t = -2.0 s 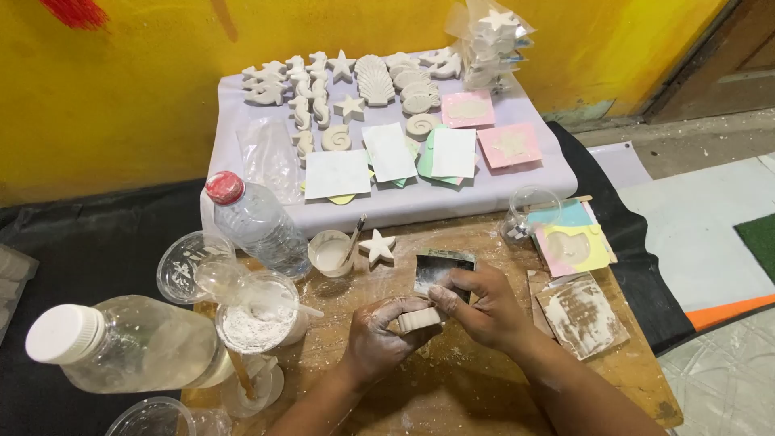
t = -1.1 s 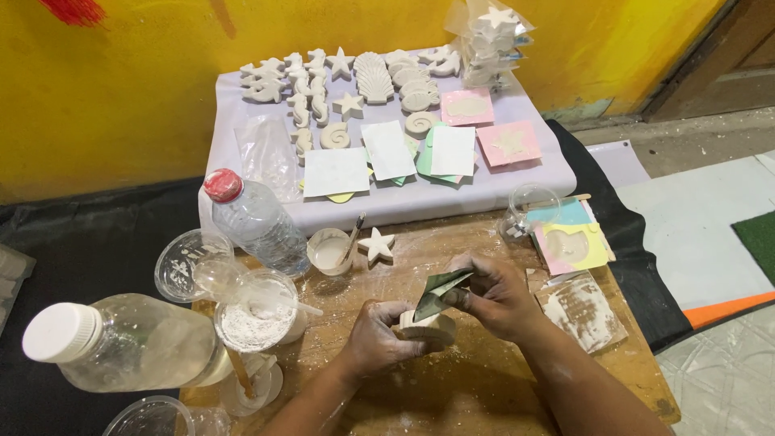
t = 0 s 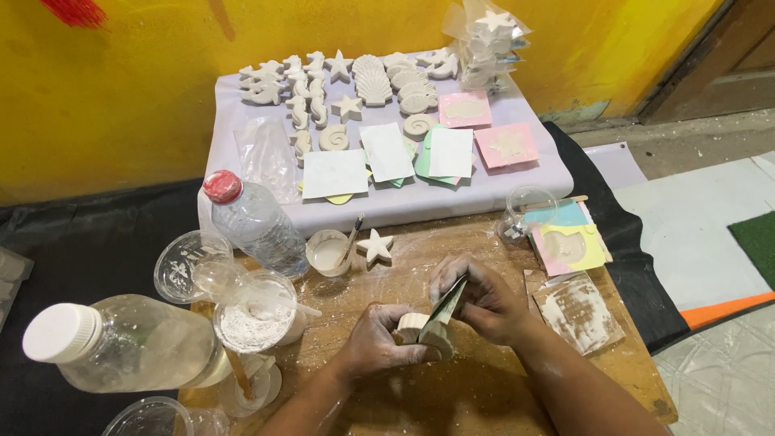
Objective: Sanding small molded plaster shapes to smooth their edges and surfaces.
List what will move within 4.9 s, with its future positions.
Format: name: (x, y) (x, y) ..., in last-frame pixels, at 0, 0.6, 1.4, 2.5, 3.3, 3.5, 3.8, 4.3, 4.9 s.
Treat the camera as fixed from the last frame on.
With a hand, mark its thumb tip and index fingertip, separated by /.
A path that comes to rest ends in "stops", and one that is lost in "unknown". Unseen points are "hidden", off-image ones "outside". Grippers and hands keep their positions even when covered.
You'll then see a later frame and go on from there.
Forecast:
white plaster scallop shell: (425, 334) (426, 339) (421, 323) (419, 319) (413, 307) (410, 310) (409, 314) (422, 314) (419, 325)
folded dark green sandpaper: (444, 305) (455, 295) (446, 256) (442, 273) (444, 271) (439, 275) (441, 273) (462, 255) (457, 269)
left hand: (436, 355)/(428, 338) (432, 368)/(434, 342) (434, 346)/(430, 316) (430, 329)/(419, 304) (430, 321)/(417, 305) (429, 322)/(415, 298) (431, 318)/(422, 306) (427, 327)/(419, 304) (411, 327)/(422, 316)
right hand: (443, 300)/(444, 295) (452, 292)/(454, 289) (457, 265)/(445, 261) (429, 283)/(435, 269) (435, 279)/(441, 266) (428, 285)/(436, 269) (419, 295)/(436, 267) (459, 253)/(464, 253) (455, 283)/(445, 273)

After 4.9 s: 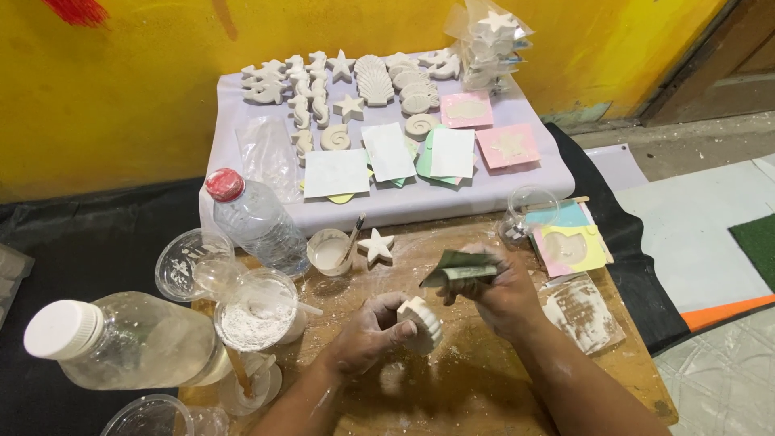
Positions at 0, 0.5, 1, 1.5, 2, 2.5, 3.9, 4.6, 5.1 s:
white plaster scallop shell: (420, 325) (421, 331) (421, 332) (422, 332) (422, 332) (422, 333) (424, 329) (413, 307) (421, 311)
folded dark green sandpaper: (459, 269) (446, 305) (446, 299) (450, 304) (448, 304) (447, 301) (448, 274) (433, 280) (444, 273)
left hand: (412, 326)/(424, 316) (418, 336)/(429, 323) (415, 334)/(425, 324) (415, 336)/(427, 327) (416, 335)/(424, 327) (414, 337)/(423, 328) (418, 343)/(424, 324) (423, 327)/(422, 306) (429, 327)/(422, 302)
right hand: (457, 283)/(447, 273) (439, 310)/(441, 307) (441, 304)/(440, 301) (444, 307)/(444, 310) (441, 306)/(443, 304) (439, 309)/(442, 306) (458, 267)/(466, 228) (427, 303)/(428, 299) (442, 273)/(448, 297)

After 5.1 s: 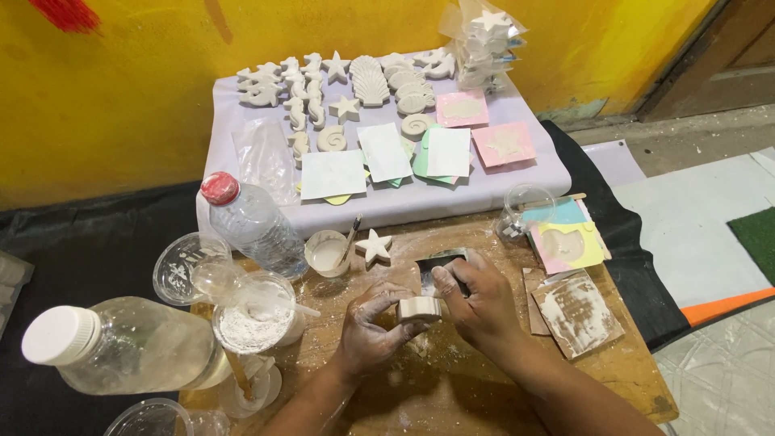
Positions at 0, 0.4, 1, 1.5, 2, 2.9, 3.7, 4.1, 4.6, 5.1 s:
white plaster scallop shell: (419, 310) (412, 306) (421, 314) (428, 320) (423, 312) (406, 312) (414, 310) (409, 307) (410, 307) (411, 295)
folded dark green sandpaper: (442, 272) (436, 271) (450, 263) (450, 263) (462, 247) (433, 260) (441, 259) (427, 264) (419, 280) (435, 265)
left hand: (428, 327)/(420, 301) (429, 322)/(416, 296) (431, 327)/(418, 302) (425, 327)/(415, 301) (431, 331)/(424, 305) (421, 320)/(405, 292) (428, 322)/(411, 292) (428, 316)/(411, 293) (420, 316)/(400, 290) (411, 312)/(402, 289)
right hand: (440, 273)/(446, 297) (434, 290)/(436, 289) (442, 278)/(446, 284) (444, 280)/(447, 279) (453, 268)/(453, 266) (449, 303)/(431, 270) (433, 282)/(437, 272) (425, 318)/(417, 279) (429, 303)/(427, 287) (439, 302)/(435, 282)

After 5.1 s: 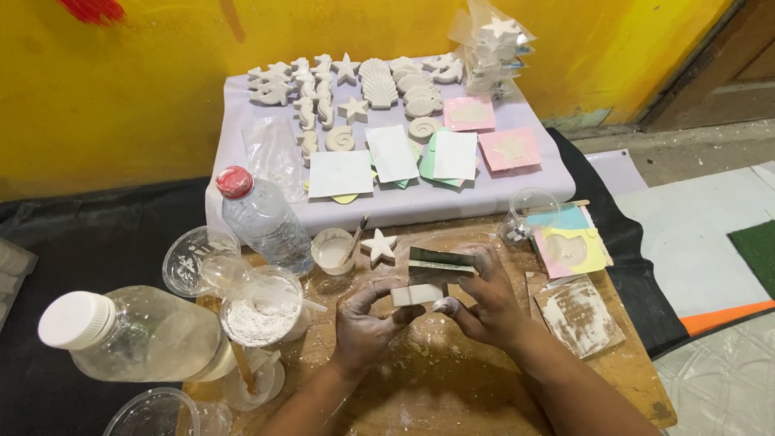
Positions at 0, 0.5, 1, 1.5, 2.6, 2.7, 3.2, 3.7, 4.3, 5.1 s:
white plaster scallop shell: (417, 294) (415, 297) (407, 293) (416, 309) (416, 311) (417, 312) (416, 312) (414, 307) (421, 318) (423, 317)
folded dark green sandpaper: (441, 265) (449, 249) (467, 242) (446, 270) (456, 256) (451, 270) (445, 272) (466, 249) (441, 256) (448, 253)
left hand: (417, 311)/(408, 288) (414, 316)/(407, 289) (406, 304)/(407, 283) (407, 308)/(423, 280) (407, 307)/(423, 278) (409, 308)/(422, 276) (408, 308)/(417, 276) (407, 304)/(421, 274) (417, 314)/(425, 282) (418, 311)/(429, 270)
right hand: (444, 301)/(440, 281) (440, 291)/(436, 271) (469, 267)/(463, 253) (449, 286)/(449, 274) (457, 273)/(457, 264) (451, 278)/(441, 268) (446, 280)/(445, 278) (473, 257)/(464, 257) (434, 306)/(435, 254) (434, 291)/(441, 256)

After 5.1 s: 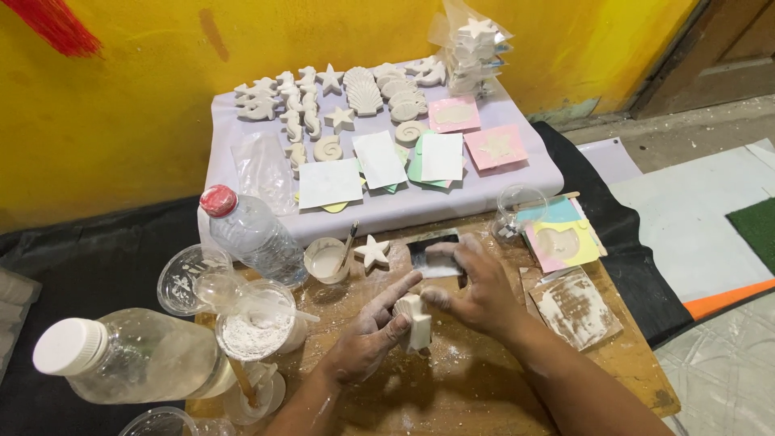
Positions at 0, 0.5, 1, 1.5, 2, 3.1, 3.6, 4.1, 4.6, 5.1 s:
white plaster scallop shell: (413, 322) (411, 324) (412, 323) (398, 300) (395, 288) (409, 288) (406, 283) (398, 284) (412, 300) (413, 302)
folded dark green sandpaper: (436, 257) (430, 259) (433, 256) (449, 250) (428, 265) (448, 246) (459, 236) (449, 316) (446, 327) (446, 327)
left hand: (406, 317)/(417, 275) (404, 317)/(414, 272) (413, 320)/(415, 269) (391, 300)/(402, 272) (390, 293)/(390, 261) (397, 296)/(398, 263) (391, 294)/(389, 259) (381, 292)/(381, 260) (399, 300)/(393, 267) (399, 321)/(394, 266)
right hand: (423, 295)/(429, 259) (418, 306)/(421, 261) (418, 303)/(426, 256) (450, 258)/(446, 254) (413, 293)/(427, 279) (438, 260)/(444, 256) (445, 249)/(453, 243) (450, 313)/(441, 293) (449, 272)/(469, 289) (438, 285)/(429, 268)

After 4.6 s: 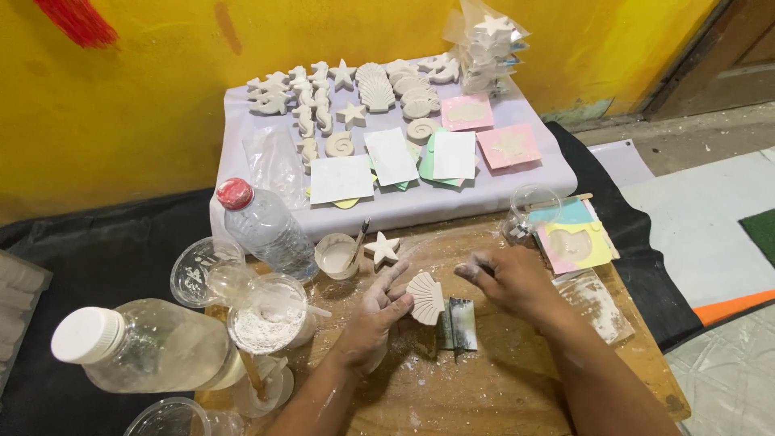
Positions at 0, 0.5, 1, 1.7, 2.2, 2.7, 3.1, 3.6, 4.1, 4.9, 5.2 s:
white plaster scallop shell: (424, 298) (425, 299) (426, 303) (428, 301) (435, 292) (434, 240) (424, 239) (419, 243) stops
left hand: (412, 297)/(406, 264) (411, 318)/(406, 263) (420, 317)/(410, 263) (420, 314)/(421, 285) (418, 304)/(423, 285) (442, 324)/(435, 298) (444, 322)/(436, 300) (448, 327)/(440, 303) (449, 327)/(441, 302) (436, 302)/(434, 305) (432, 300)/(419, 295)
right hand: (461, 271)/(481, 288) (451, 284)/(442, 266) (452, 325)/(431, 269) (450, 324)/(423, 272) (450, 312)/(430, 271) (441, 261)/(439, 223) (432, 259)/(429, 220) (427, 263)/(425, 224) (429, 263)/(425, 224) (439, 237)/(442, 223) (435, 153)/(465, 176)

